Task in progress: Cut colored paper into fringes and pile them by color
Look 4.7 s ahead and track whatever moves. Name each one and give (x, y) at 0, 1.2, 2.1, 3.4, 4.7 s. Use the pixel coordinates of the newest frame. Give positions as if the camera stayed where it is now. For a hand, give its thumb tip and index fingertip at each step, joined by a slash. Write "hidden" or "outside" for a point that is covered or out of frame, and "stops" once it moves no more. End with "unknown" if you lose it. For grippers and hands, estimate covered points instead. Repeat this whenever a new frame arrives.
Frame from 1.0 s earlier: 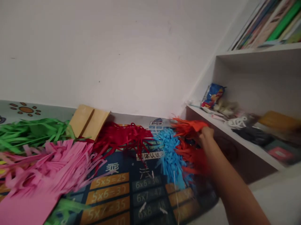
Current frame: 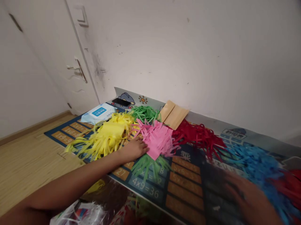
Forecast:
large pink fringed paper bundle: hidden (160, 195) outside outside outside

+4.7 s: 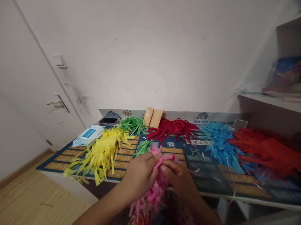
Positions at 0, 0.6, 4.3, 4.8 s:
large pink fringed paper bundle: (154, 181) (158, 181) (128, 140) (128, 146)
left hand: (156, 167)/(162, 158) (164, 176)/(166, 165) (133, 150)/(133, 149) (132, 147)/(132, 144)
right hand: (162, 167)/(158, 168) (162, 167)/(162, 169) (200, 142)/(199, 141) (186, 155)/(183, 154)

